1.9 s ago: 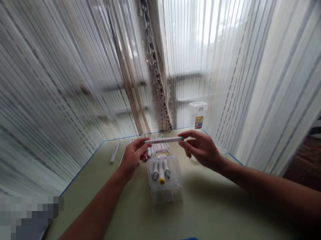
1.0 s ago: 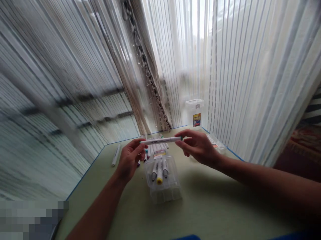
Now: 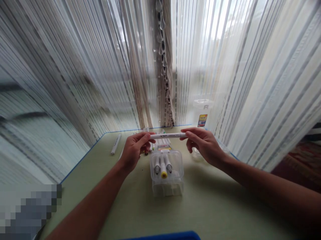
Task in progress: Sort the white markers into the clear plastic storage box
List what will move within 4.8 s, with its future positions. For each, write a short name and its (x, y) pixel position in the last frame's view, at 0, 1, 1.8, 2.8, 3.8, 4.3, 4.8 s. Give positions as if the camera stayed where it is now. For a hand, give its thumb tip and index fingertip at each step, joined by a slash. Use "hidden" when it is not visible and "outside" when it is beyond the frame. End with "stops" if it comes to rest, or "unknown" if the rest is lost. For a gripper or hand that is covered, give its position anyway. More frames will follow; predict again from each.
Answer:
white marker with green ends: (168, 135) (173, 138) (171, 141) (175, 139) (173, 139) stops
left hand: (152, 135)/(155, 135) (156, 138)/(157, 137) (160, 145)/(157, 141) (155, 142)/(152, 139) (157, 139)/(158, 136) (158, 139)/(159, 140) (159, 142)/(155, 140)
right hand: (186, 134)/(181, 133) (184, 141)/(182, 136) (182, 141)/(183, 138) (185, 145)/(186, 140) (182, 144)/(182, 139) (183, 144)/(182, 140) (185, 138)/(187, 138)

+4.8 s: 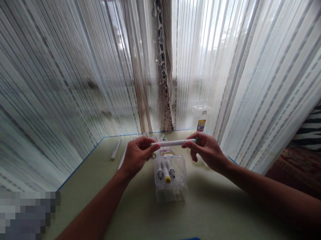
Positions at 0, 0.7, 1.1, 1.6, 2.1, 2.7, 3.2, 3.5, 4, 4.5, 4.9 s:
left hand: (161, 147)/(157, 145) (164, 152)/(159, 143) (161, 149)/(157, 143) (159, 147)/(156, 143) (164, 146)/(160, 146) (160, 145)/(161, 139) (161, 146)/(162, 140) (162, 147)/(162, 140) (160, 147)/(158, 141) (160, 147)/(160, 142) (160, 145)/(160, 144)
right hand: (187, 143)/(188, 143) (184, 143)/(185, 139) (184, 142)/(186, 138) (185, 143)/(185, 138) (182, 147)/(183, 144) (185, 140)/(184, 142) (183, 145)/(182, 140) (182, 145)/(182, 141) (183, 148)/(184, 143) (184, 149)/(181, 143) (185, 145)/(182, 145)

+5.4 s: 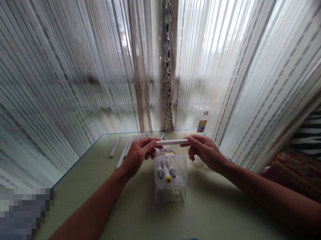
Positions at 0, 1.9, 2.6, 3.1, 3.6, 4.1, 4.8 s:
white marker with green ends: (172, 142) (217, 189) (179, 173) (176, 169) stops
left hand: (158, 142)/(161, 141) (148, 138)/(153, 137) (150, 138)/(156, 138) (151, 139)/(157, 139) (149, 138)/(154, 143) (150, 144)/(150, 151) (147, 142)/(148, 149)
right hand: (188, 138)/(184, 143) (227, 198)/(230, 188) (182, 187)/(177, 179) (179, 181)/(175, 174) (201, 159)/(201, 170) (185, 152)/(195, 163) (185, 149)/(186, 155)

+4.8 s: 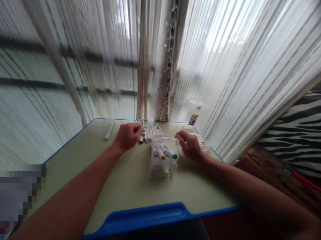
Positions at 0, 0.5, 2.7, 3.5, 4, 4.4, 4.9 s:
white marker with grey ends: (109, 131) (109, 131) (109, 131) (109, 124) (110, 126) (145, 110) (149, 110)
left hand: (143, 128)/(144, 135) (146, 127)/(146, 133) (150, 130)/(154, 137) (111, 129)/(105, 127) (109, 128)/(108, 130) (141, 117)/(139, 114) (140, 115)/(141, 115)
right hand: (177, 136)/(177, 142) (182, 160)/(177, 154) unknown

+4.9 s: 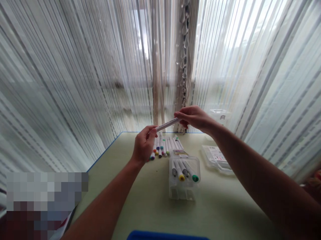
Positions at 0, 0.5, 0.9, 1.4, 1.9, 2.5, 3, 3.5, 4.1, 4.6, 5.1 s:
white marker with grey ends: (167, 125) (162, 125) (170, 128) (187, 143) (190, 141) (182, 140) (187, 141) (181, 143) (184, 143) stops
left hand: (158, 130)/(159, 129) (157, 129)/(157, 127) (164, 132)/(164, 132) (170, 140)/(173, 142) (170, 138)/(173, 139) (169, 139)/(170, 140) (170, 141)/(172, 140) (174, 145)/(173, 141) (173, 142)/(173, 143) (169, 141)/(172, 142) (169, 141)/(172, 142)
right hand: (173, 114)/(179, 122) (176, 121)/(174, 120) (184, 129)/(183, 126) (204, 146)/(201, 144) (208, 144)/(201, 140) (194, 145)/(195, 142) (196, 145)/(195, 141) (189, 148)/(187, 145) (196, 145)/(193, 143) (197, 145)/(195, 143) (198, 145)/(195, 143)

